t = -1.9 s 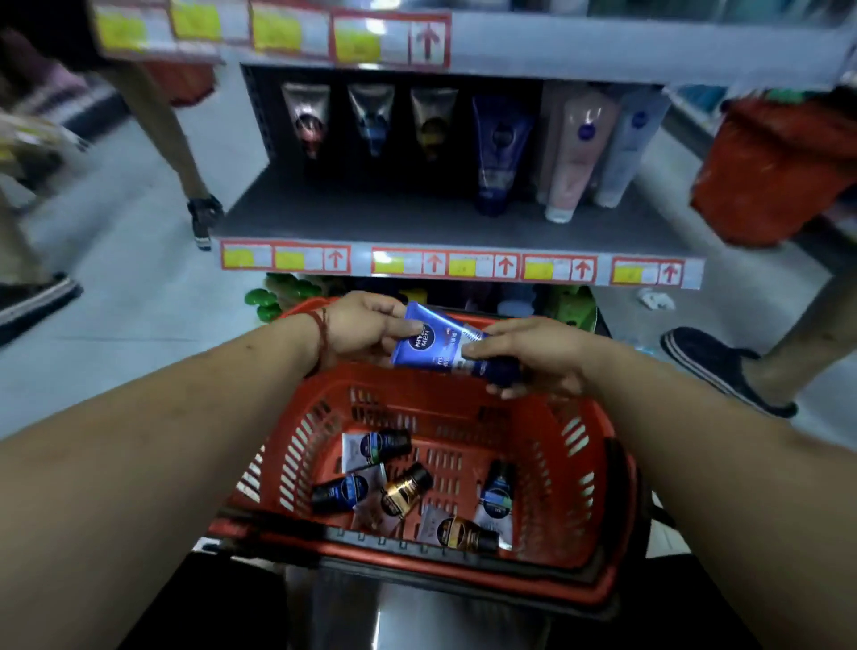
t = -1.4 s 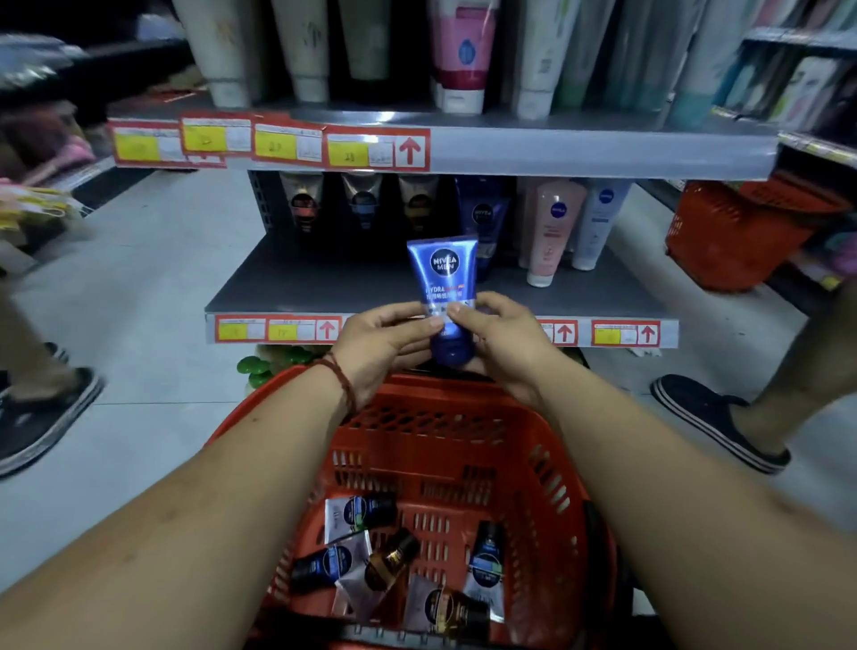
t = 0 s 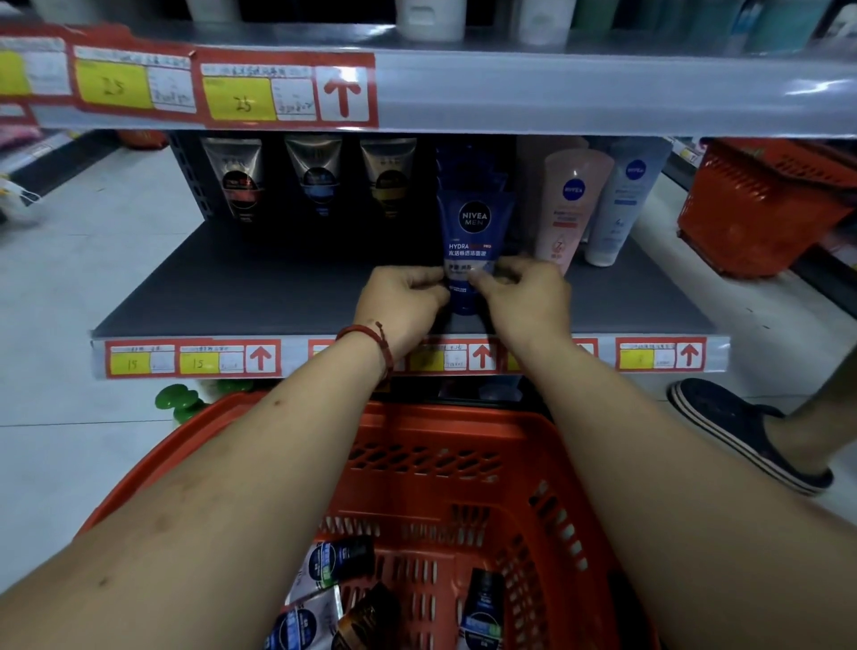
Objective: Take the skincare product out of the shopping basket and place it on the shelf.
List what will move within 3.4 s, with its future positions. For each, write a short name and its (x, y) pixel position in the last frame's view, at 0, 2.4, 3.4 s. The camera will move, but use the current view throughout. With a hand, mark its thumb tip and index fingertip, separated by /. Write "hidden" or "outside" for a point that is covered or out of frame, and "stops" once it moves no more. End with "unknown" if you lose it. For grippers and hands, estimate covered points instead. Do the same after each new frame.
silver Sofito tube with blue-green label: (331, 562) (320, 564) (288, 560)
left hand: (451, 292)/(450, 273) (307, 592)/(294, 601) (272, 547)/(275, 541)
right hand: (477, 267)/(484, 263) (340, 583)/(346, 564) (320, 565)/(332, 530)

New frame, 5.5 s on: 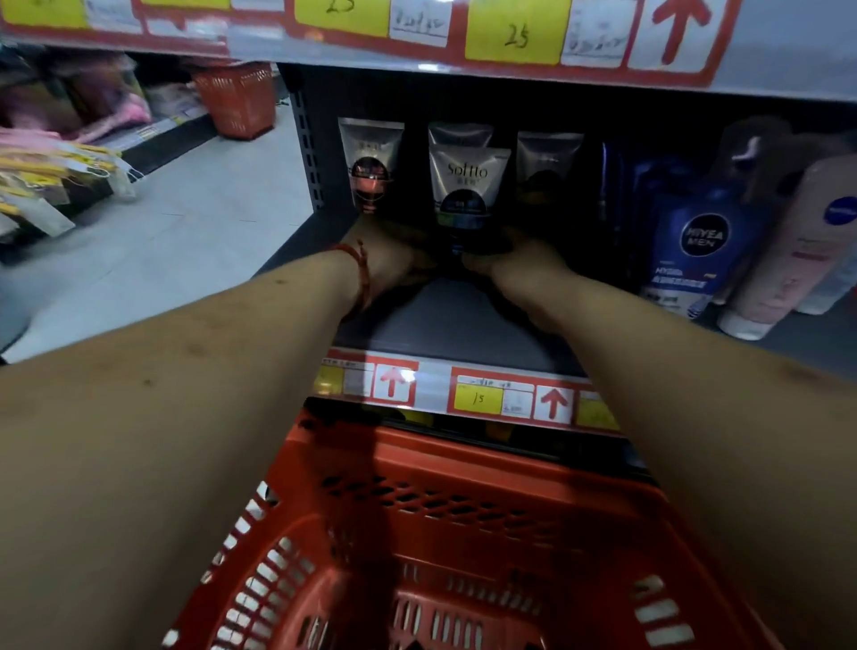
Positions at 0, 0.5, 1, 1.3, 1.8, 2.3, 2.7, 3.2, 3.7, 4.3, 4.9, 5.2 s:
silver tube with gold label: outside outside outside outside outside outside outside outside outside (399, 640) (474, 455) (527, 408)

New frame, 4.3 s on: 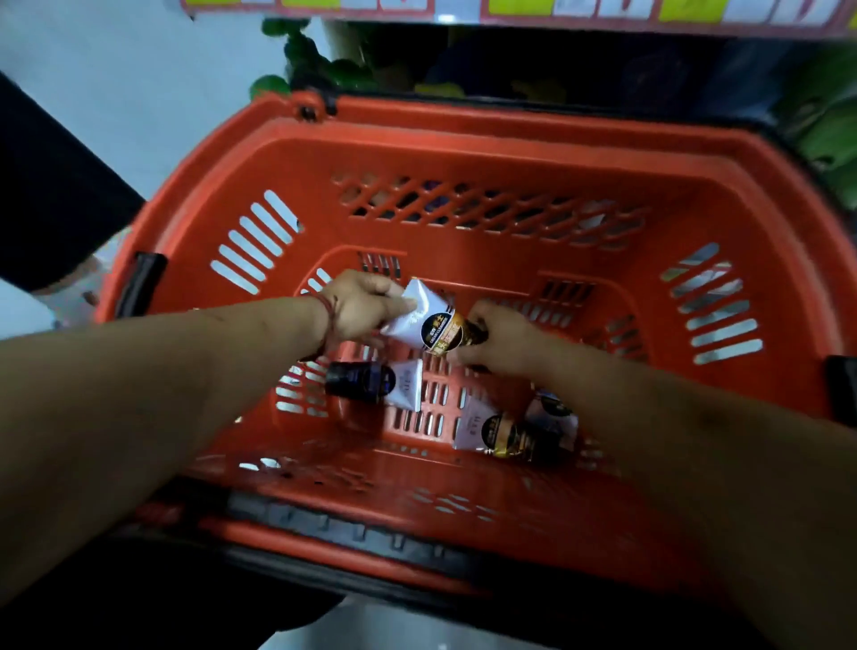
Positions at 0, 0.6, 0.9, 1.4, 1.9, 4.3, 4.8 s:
silver tube with gold label: (435, 326) outside outside outside outside hidden hidden
silver tube with gold label: (502, 434) (502, 434) (502, 434) (502, 434) (502, 434) (502, 434) (483, 435)
left hand: (414, 308)/(409, 314) (473, 10)/outside outside outside outside unknown
right hand: (447, 359)/(461, 331) (510, 50)/(519, 24) outside outside outside (516, 434)/(519, 414) (491, 434)/(491, 413)

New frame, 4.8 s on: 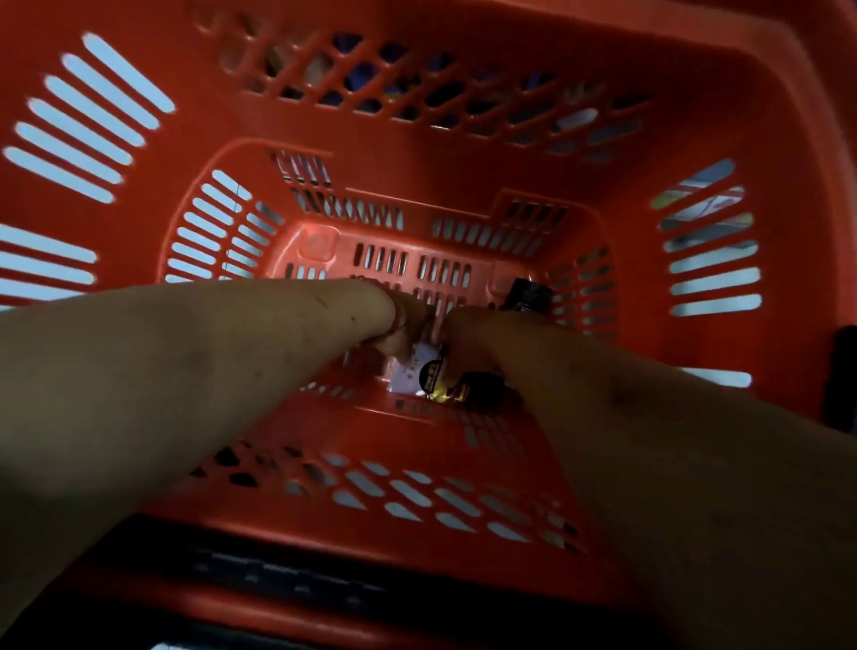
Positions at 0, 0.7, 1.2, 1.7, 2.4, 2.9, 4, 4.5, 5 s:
silver tube with gold label: (439, 378) (413, 226) hidden hidden hidden hidden hidden hidden hidden
silver Sofito tube with blue label: (319, 308) (319, 308) (319, 308) (319, 308) (319, 308) (319, 308) (319, 308) (319, 296) (319, 277)
right hand: (446, 380)/(449, 354) (435, 248)/(434, 214) unknown

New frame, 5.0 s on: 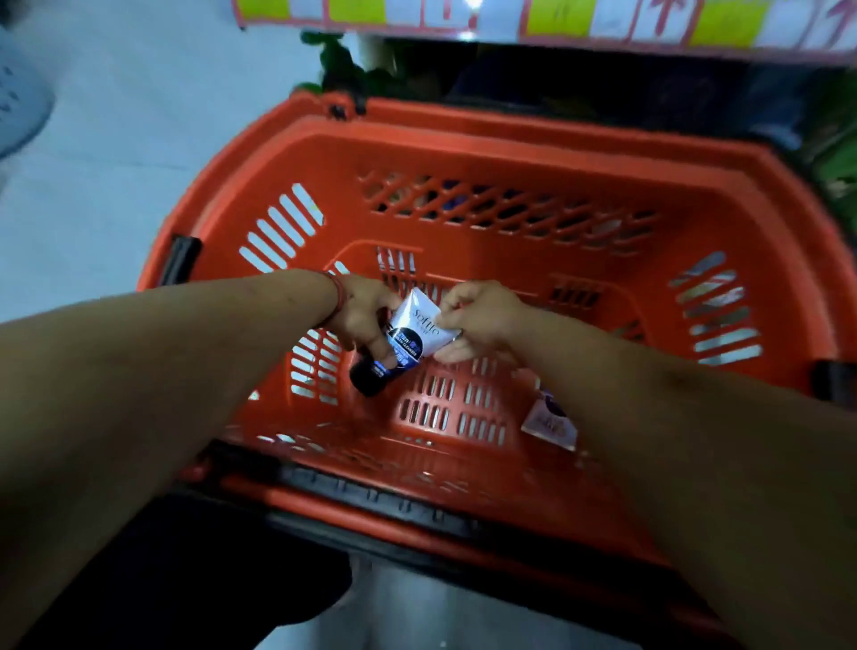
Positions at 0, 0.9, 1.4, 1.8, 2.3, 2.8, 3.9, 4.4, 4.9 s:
silver Sofito tube with blue label: (404, 342) outside outside outside outside hidden hidden hidden hidden
silver Sofito tube with blue-green label: (552, 415) (552, 415) (552, 415) (552, 415) (552, 415) (552, 415) (552, 415) (532, 385) (513, 356)
left hand: (389, 373)/(400, 344) outside outside outside outside outside (534, 382)/(531, 362) unknown
right hand: (438, 329)/(442, 324) outside outside outside outside outside (568, 365)/(562, 350) unknown

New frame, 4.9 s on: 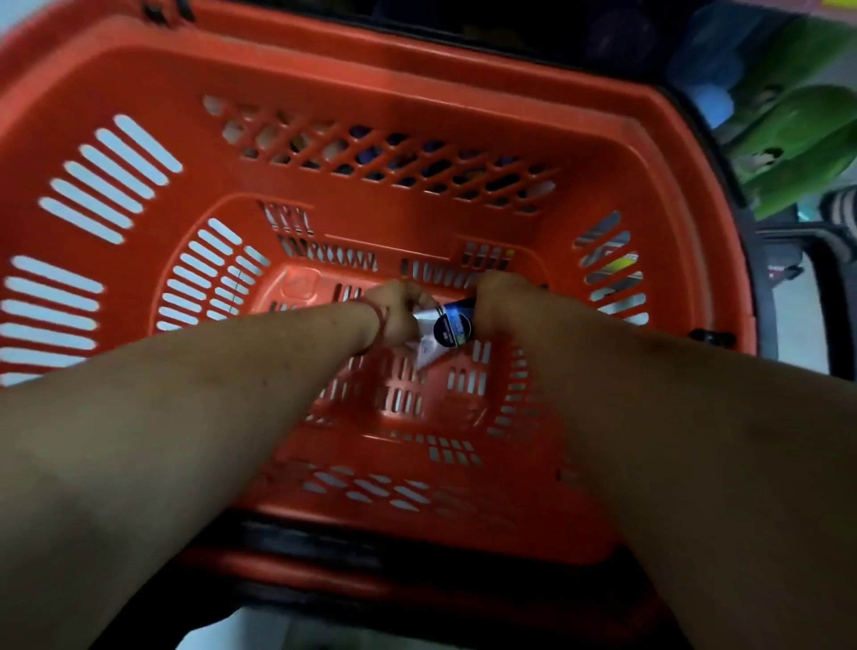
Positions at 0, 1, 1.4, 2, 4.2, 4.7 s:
silver Sofito tube with blue-green label: (447, 328) outside outside outside stops
white and teal tube: (819, 211) (819, 211) hidden hidden (775, 210) outside
left hand: (417, 335)/(435, 322) outside outside outside (753, 193)/(763, 176) outside
right hand: (470, 334)/(471, 309) outside outside outside (784, 224)/(795, 213) outside

